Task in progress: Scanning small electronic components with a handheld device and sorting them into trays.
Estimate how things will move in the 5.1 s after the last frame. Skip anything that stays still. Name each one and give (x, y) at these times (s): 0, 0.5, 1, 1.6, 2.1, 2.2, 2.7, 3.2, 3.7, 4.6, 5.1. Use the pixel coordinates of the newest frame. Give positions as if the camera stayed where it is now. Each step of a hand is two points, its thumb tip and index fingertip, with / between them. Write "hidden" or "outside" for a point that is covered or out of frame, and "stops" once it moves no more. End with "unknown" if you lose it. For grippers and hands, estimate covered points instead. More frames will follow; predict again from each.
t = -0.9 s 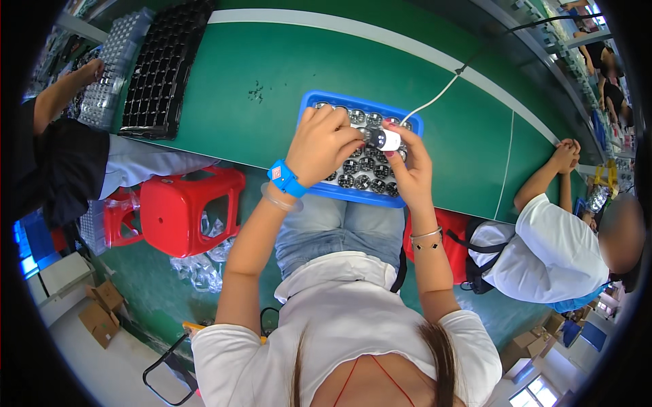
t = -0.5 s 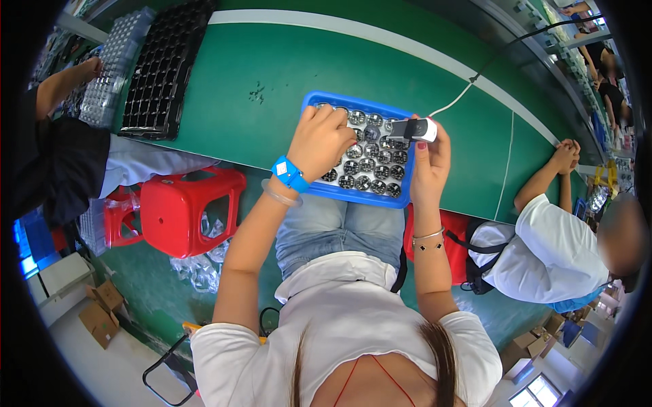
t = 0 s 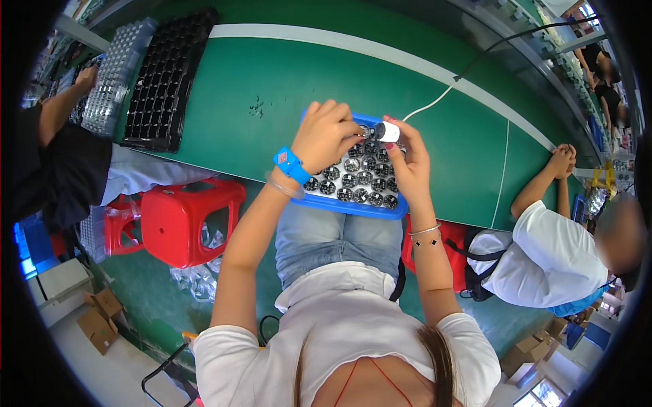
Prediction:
white and black corded handheld scanner: (385, 132) (408, 123) (367, 129) (374, 143) (368, 146) (391, 139) (370, 165) (387, 163) (363, 181) (382, 178) (366, 198)
round silver and black component: (365, 132) hidden hidden (338, 128) stops
round silver and black component: hidden (331, 173) (331, 173) (331, 173) (331, 173) (331, 173) (331, 173) (331, 173) (331, 173) (346, 176) (330, 173)
left hand: (357, 141)/(355, 137) (345, 137)/(343, 129) (345, 137)/(345, 132) (337, 152)/(336, 145) (341, 154)/(340, 147) (339, 150)/(337, 144) (334, 169)/(332, 162) (337, 169)/(334, 162) (330, 184)/(330, 176) (339, 185)/(338, 180) (324, 198)/(325, 189)
right hand: (386, 143)/(390, 122) (409, 135)/(416, 114) (372, 139)/(374, 118) (377, 153)/(381, 131) (372, 155)/(376, 135) (389, 151)/(397, 130) (374, 174)/(379, 152) (385, 175)/(394, 154) (366, 190)/(370, 169) (381, 188)/(389, 168) (367, 206)/(371, 186)

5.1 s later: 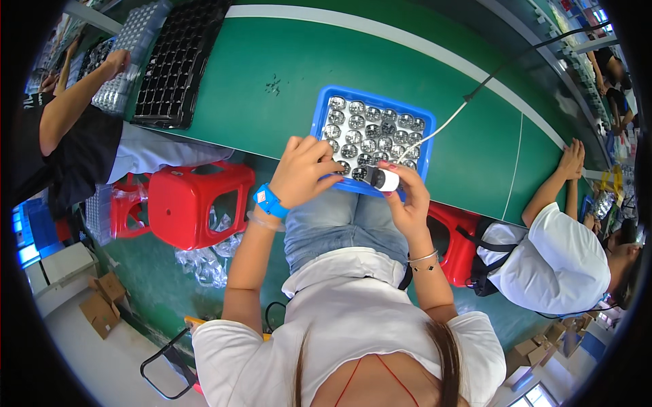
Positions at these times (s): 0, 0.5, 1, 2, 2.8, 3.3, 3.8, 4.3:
white and black corded handheld scanner: (383, 179) (375, 181) (400, 167) (371, 150) (377, 137) (364, 139) (358, 126) (372, 121)
round silver and black component: (342, 168) (356, 171) (342, 171) stops
round silver and black component: (335, 117) (335, 117) (335, 117) (335, 117) (335, 117) (335, 117) (344, 118) (352, 119)
left hand: (340, 179)/(341, 169) (350, 182)/(351, 175) (338, 181)/(339, 173) (327, 159)/(326, 152) (330, 147)/(327, 142) (336, 149)/(335, 144) (323, 133)/(321, 127) (347, 131)/(347, 126)
right hand: (383, 188)/(389, 167) (374, 191)/(379, 170) (398, 179)/(408, 157) (374, 160)/(376, 139) (379, 148)/(382, 127) (367, 150)/(367, 129) (363, 140)/(363, 116) (378, 132)/(376, 111)

